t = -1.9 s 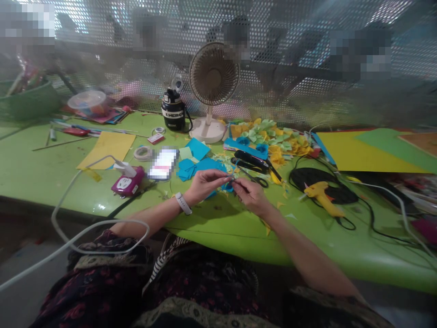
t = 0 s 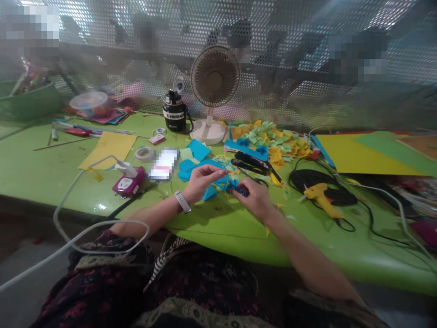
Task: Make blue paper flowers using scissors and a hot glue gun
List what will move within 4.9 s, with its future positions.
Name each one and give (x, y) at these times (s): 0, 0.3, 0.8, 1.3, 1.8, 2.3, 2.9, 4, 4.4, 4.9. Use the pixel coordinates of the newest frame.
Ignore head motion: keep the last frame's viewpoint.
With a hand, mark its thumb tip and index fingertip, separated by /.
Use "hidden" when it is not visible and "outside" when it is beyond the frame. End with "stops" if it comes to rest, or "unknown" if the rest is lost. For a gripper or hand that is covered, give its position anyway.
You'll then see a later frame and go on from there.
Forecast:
dark blue pen-like rolling tool: (242, 191) (257, 180) (248, 198) (248, 182) (246, 184) (246, 187) stops
thin blue paper strip coil: (227, 171) (228, 180) (231, 200) (238, 182) (235, 178) stops
left hand: (226, 173)/(220, 174) (228, 180)/(224, 179) (229, 204)/(230, 201) (236, 189)/(237, 187) (234, 184)/(232, 186) (230, 178)/(230, 178) (231, 181)/(230, 181) (233, 183)/(232, 181) (233, 182)/(230, 183) (232, 183)/(229, 184)
right hand: (229, 189)/(237, 191) (245, 177)/(245, 183) (236, 205)/(237, 208) (239, 179)/(237, 181) (239, 177)/(239, 180) (236, 182)/(236, 189) (235, 184)/(234, 191) (235, 185)/(235, 194) stops

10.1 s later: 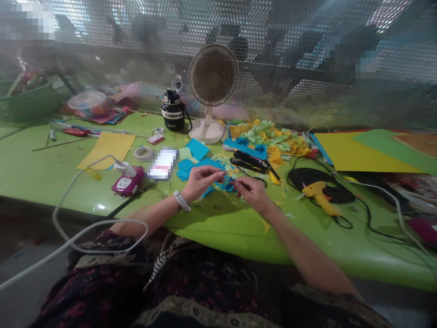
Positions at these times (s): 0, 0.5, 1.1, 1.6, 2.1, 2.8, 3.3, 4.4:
dark blue pen-like rolling tool: (242, 185) (243, 186) (243, 188) (243, 189) (257, 173) (260, 173) (259, 179) (259, 179)
thin blue paper strip coil: (226, 173) (225, 171) (223, 169) (223, 169) (216, 159) (227, 183) hidden hidden
left hand: (225, 174)/(221, 175) (225, 172)/(221, 174) (223, 169)/(220, 172) (224, 169)/(219, 171) (217, 161)/(215, 164) (229, 183)/(226, 183) (228, 189)/(231, 188) (223, 181)/(223, 181)
right hand: (232, 184)/(230, 186) (231, 187)/(232, 187) (233, 186)/(232, 195) (228, 191)/(236, 192) (247, 175)/(248, 179) (255, 173)/(254, 173) (236, 189)/(232, 188) (234, 203)/(229, 201)

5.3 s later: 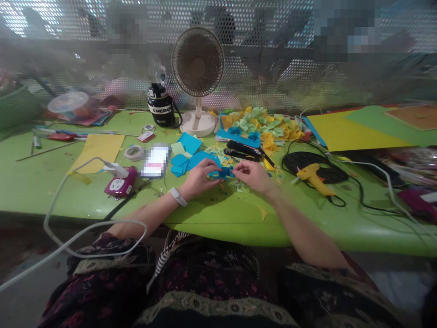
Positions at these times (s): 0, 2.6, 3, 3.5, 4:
yellow hot glue gun: (313, 178) hidden (305, 153) (248, 163) (245, 171)
blue paper flower: (223, 172) hidden (217, 165) stops

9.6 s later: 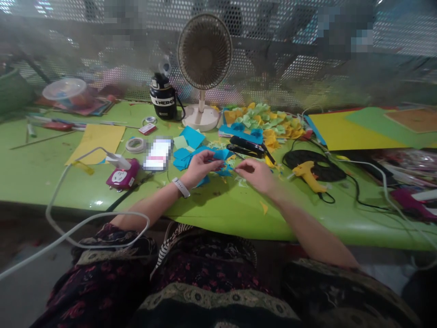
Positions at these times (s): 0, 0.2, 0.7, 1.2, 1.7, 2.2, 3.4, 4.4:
blue paper flower: (221, 159) (220, 158) (223, 160) (225, 162) (226, 162) (226, 161) (226, 161) (230, 162)
left hand: (224, 162)/(215, 157) (223, 165)/(215, 158) (225, 170)/(218, 161) (225, 172)/(219, 162) (225, 170)/(218, 162) (225, 170)/(218, 161) (225, 165)/(220, 166) (227, 171)/(226, 170)

